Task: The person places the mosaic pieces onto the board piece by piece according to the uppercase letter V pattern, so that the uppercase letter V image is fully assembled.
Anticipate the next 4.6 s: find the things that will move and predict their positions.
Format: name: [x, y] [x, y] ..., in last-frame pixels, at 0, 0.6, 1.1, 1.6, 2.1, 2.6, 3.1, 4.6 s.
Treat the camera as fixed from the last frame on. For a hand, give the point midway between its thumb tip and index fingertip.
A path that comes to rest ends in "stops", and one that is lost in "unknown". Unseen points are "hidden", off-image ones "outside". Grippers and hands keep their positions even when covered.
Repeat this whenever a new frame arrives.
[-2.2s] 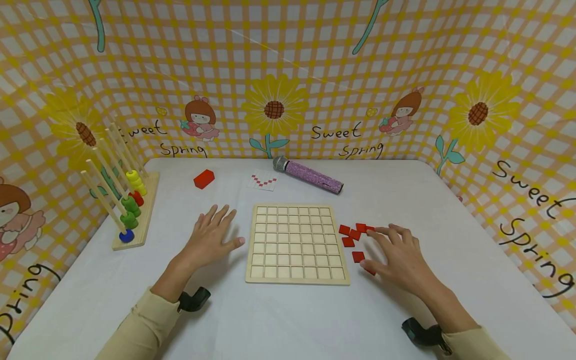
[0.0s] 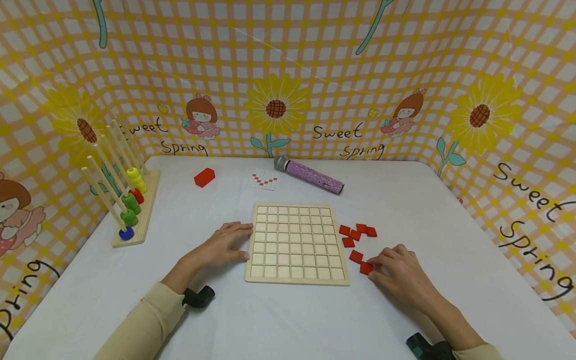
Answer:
red square mosaic tile: [366, 268] [342, 265] [316, 262] [301, 260] stops
right hand: [382, 268] [358, 263] [333, 260] [317, 258] [314, 258] [313, 258] [329, 255] [371, 255]

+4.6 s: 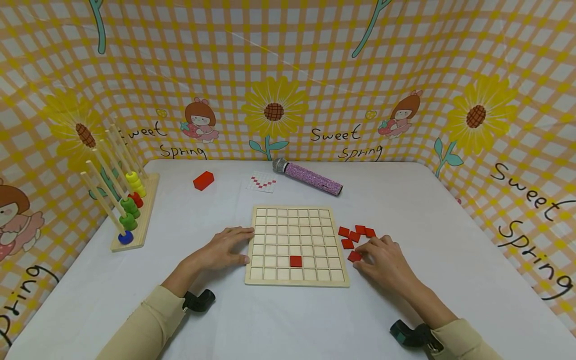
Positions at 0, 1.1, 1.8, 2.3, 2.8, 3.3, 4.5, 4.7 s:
red square mosaic tile: [355, 256] [336, 253] [300, 251] [286, 250] stops
right hand: [370, 257] [353, 252] [316, 249] [301, 249] [299, 248] [301, 248] [369, 233] [375, 233]

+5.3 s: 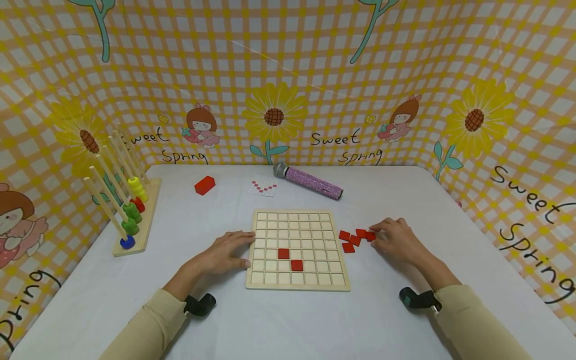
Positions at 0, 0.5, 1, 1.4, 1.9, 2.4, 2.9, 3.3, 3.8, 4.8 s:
red square mosaic tile: [370, 236] [370, 236] [369, 236] [361, 237] [338, 241] [304, 243] [281, 242] [274, 242] stops
right hand: [385, 235] [386, 235] [386, 236] [376, 238] [352, 241] [320, 243] [297, 243] [290, 243] [288, 242] [316, 237]

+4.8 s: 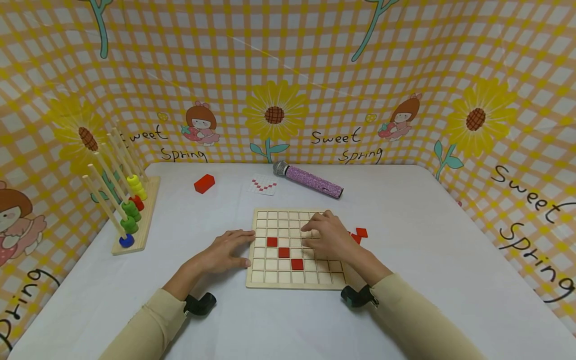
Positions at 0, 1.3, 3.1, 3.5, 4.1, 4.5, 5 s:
red square mosaic tile: [362, 232] [362, 232] [344, 231] [325, 234] [292, 235] [275, 232] [265, 230]
right hand: [317, 236] [374, 231] [359, 231] [341, 234] [307, 235] [291, 231] [281, 229]

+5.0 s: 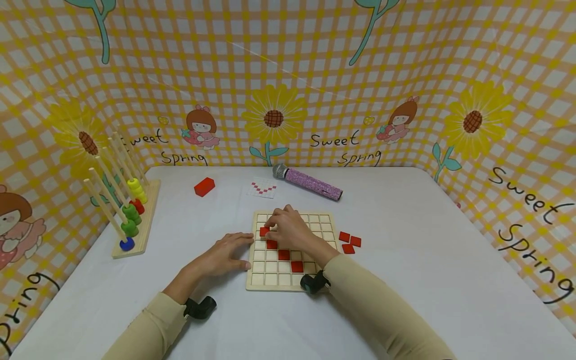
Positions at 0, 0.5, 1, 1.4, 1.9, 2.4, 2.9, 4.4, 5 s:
red square mosaic tile: [356, 241] [356, 241] [356, 241] [356, 241] [356, 241] [356, 241] [356, 241] [350, 241] [324, 251]
right hand: [280, 231] [278, 233] [277, 234] [282, 232] [307, 230] [344, 233] [362, 237] [366, 240] [339, 250]

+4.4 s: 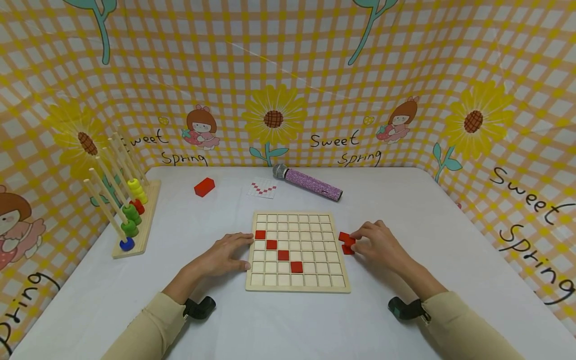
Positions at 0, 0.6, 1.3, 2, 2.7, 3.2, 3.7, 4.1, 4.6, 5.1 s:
red square mosaic tile: [350, 241] [323, 251] [309, 255] stops
red square mosaic tile: [347, 250] [347, 250] [347, 250] [347, 250] [347, 250] [347, 250] [349, 250] [351, 250] [342, 248] [327, 245]
right hand: [366, 241] [339, 250] [324, 254] [324, 255] [348, 246] [358, 247] [363, 250] [366, 249] [358, 247] [343, 243]

